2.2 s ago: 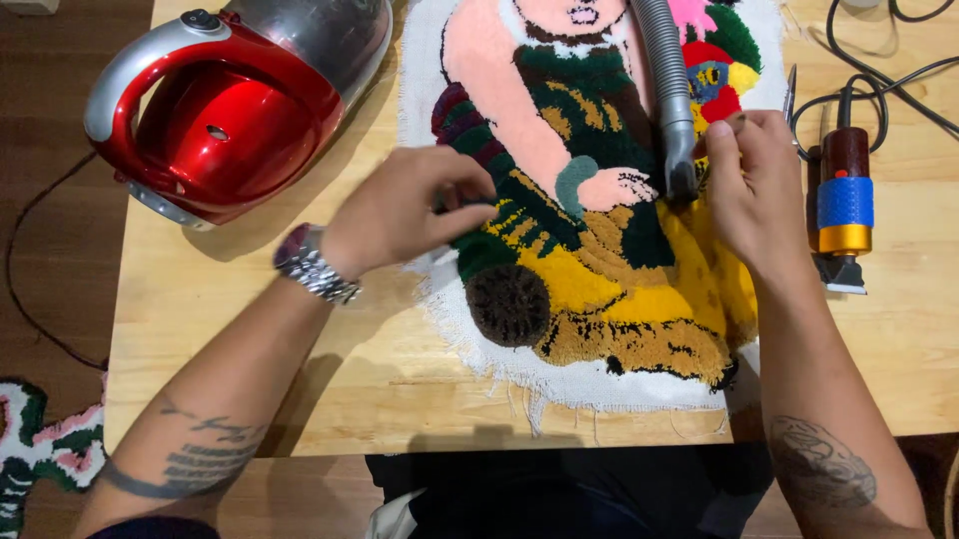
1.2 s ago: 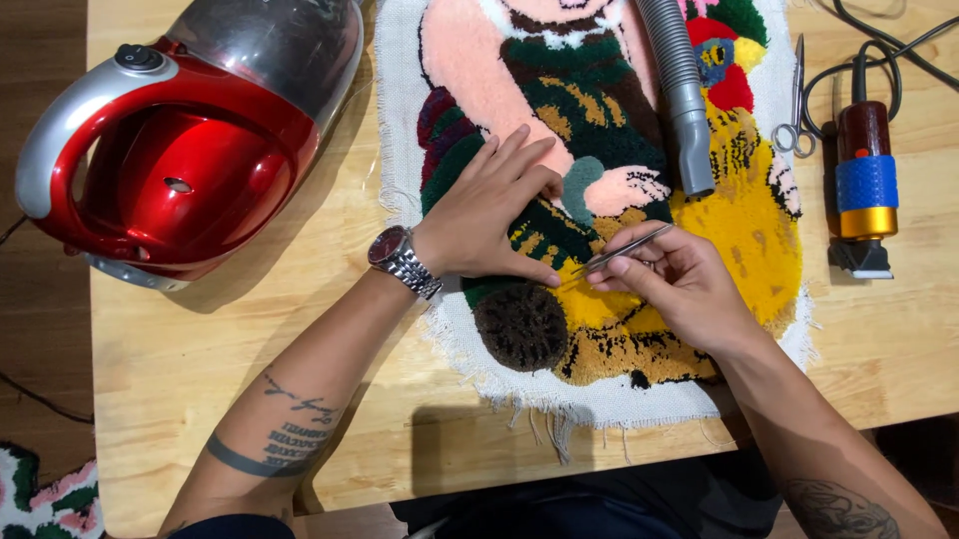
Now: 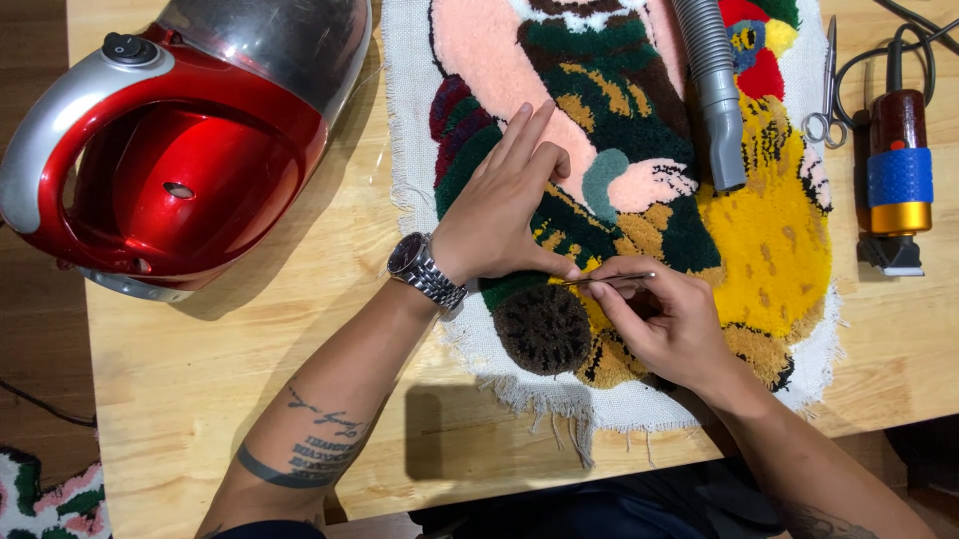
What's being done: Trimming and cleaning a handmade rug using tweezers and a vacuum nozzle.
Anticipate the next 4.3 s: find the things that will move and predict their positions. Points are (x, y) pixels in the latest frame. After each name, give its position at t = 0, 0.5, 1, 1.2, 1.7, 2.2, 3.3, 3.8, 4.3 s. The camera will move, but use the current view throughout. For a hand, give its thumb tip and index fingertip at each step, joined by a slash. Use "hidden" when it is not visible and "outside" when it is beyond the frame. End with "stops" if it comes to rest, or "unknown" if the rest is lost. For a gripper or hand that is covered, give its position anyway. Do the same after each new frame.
metal tweezers: (611, 279) (659, 251) (610, 281) (625, 275) (610, 281) (641, 272) (610, 276) stops
right hand: (597, 287)/(590, 275) (638, 252)/(642, 246) (595, 289)/(591, 279) (603, 278)/(598, 266) (596, 291)/(593, 279) (615, 272)/(611, 259) (594, 282)/(589, 275) stops

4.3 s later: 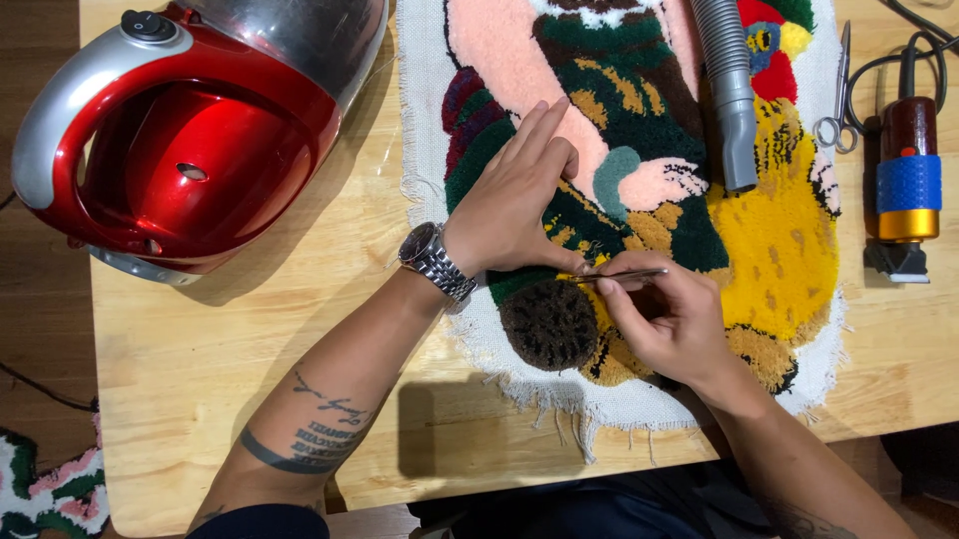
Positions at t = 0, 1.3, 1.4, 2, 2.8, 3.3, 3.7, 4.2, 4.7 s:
metal tweezers: (622, 274) (614, 275) (613, 275) (618, 276) (631, 275) (682, 258) (621, 275) hidden hidden
left hand: (587, 277)/(565, 180) (578, 273)/(562, 184) (577, 272)/(560, 184) (578, 273)/(558, 184) (574, 271)/(556, 184) (539, 256)/(570, 212) (540, 266)/(544, 215) (525, 255)/(522, 201) (569, 287)/(557, 188)
right hand: (605, 281)/(605, 272) (597, 286)/(596, 271) (596, 286)/(596, 271) (599, 286)/(598, 271) (607, 284)/(605, 267) (664, 261)/(661, 252) (581, 281)/(609, 290) (578, 230)/(602, 233) (682, 152)/(650, 134)

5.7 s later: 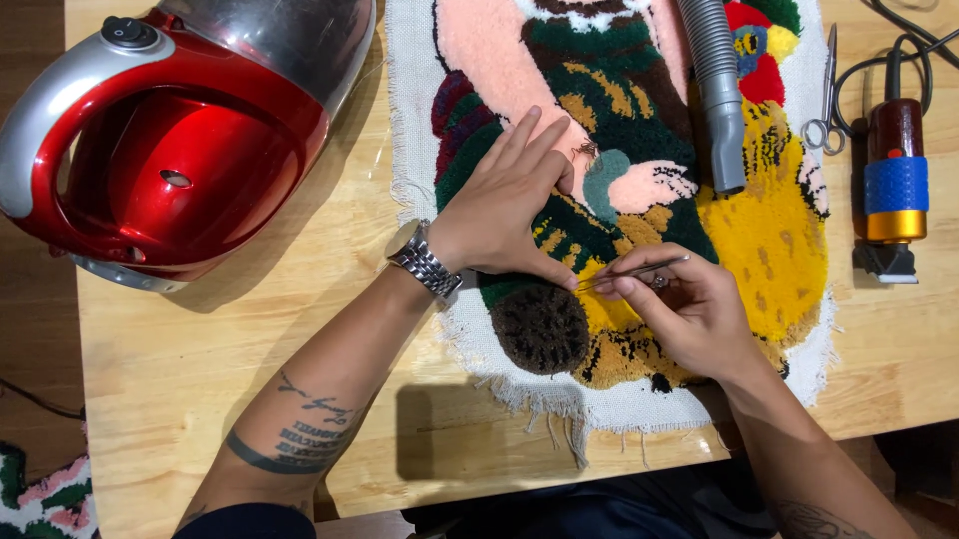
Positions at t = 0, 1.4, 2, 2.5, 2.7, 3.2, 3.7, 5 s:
metal tweezers: (637, 271) (607, 276) (608, 277) (610, 281) (607, 281) (611, 283) (654, 272) (648, 272)
right hand: (620, 292)/(616, 269) (592, 291)/(587, 274) (593, 292)/(588, 271) (596, 291)/(593, 282) (595, 291)/(589, 280) (597, 288)/(590, 280) (628, 267)/(625, 261) (627, 269)/(617, 262)

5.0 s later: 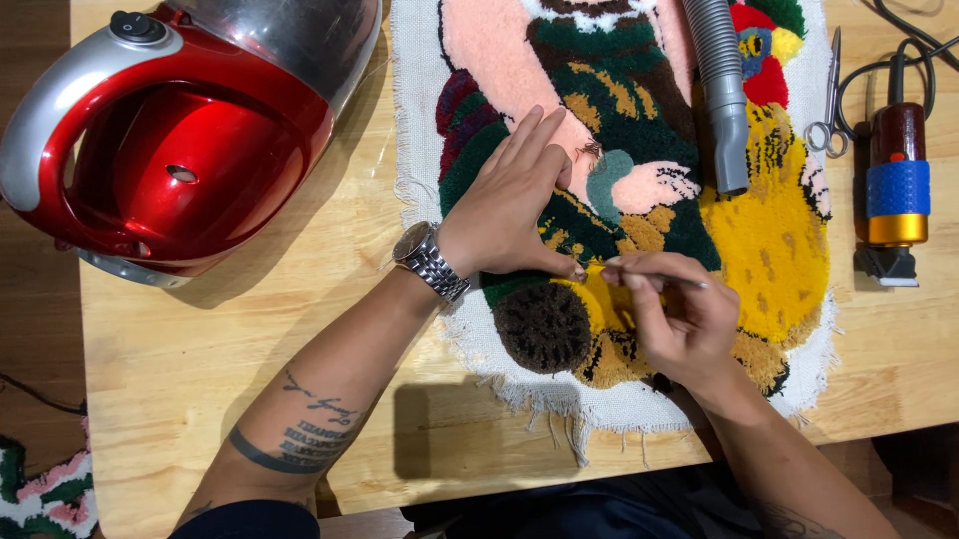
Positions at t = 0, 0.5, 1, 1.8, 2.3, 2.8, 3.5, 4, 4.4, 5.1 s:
metal tweezers: (653, 275) (615, 281) (648, 277) (617, 283) (628, 281) (645, 277) (641, 282) hidden hidden (691, 231)
left hand: (577, 278)/(556, 188) (579, 276)/(557, 188) (575, 276)/(556, 188) (579, 277)/(556, 190) (577, 277)/(555, 189) (577, 278)/(556, 189) (577, 279)/(555, 190) (555, 282)/(557, 225) (509, 212)/(535, 201) (586, 291)/(565, 188)
right hand: (632, 273)/(622, 265) (607, 287)/(596, 280) (621, 276)/(612, 265) (605, 289)/(595, 280) (608, 279)/(600, 271) (622, 274)/(611, 267) (618, 279)/(606, 274) (650, 260)/(623, 264) (581, 272)/(599, 279) (714, 200)/(678, 218)

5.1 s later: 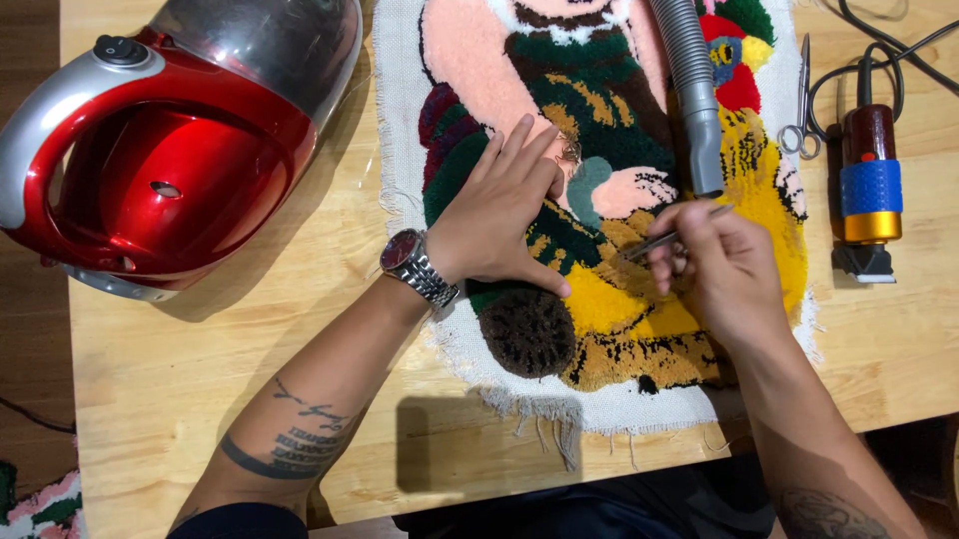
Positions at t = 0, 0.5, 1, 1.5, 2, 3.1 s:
metal tweezers: (671, 235) (613, 283) (602, 291) (609, 289) (624, 287) (660, 274)
right hand: (691, 204)/(658, 222) (592, 297)/(586, 273) (589, 295)/(579, 283) (591, 296)/(586, 283) (600, 285)/(594, 274) (639, 269)/(633, 259)

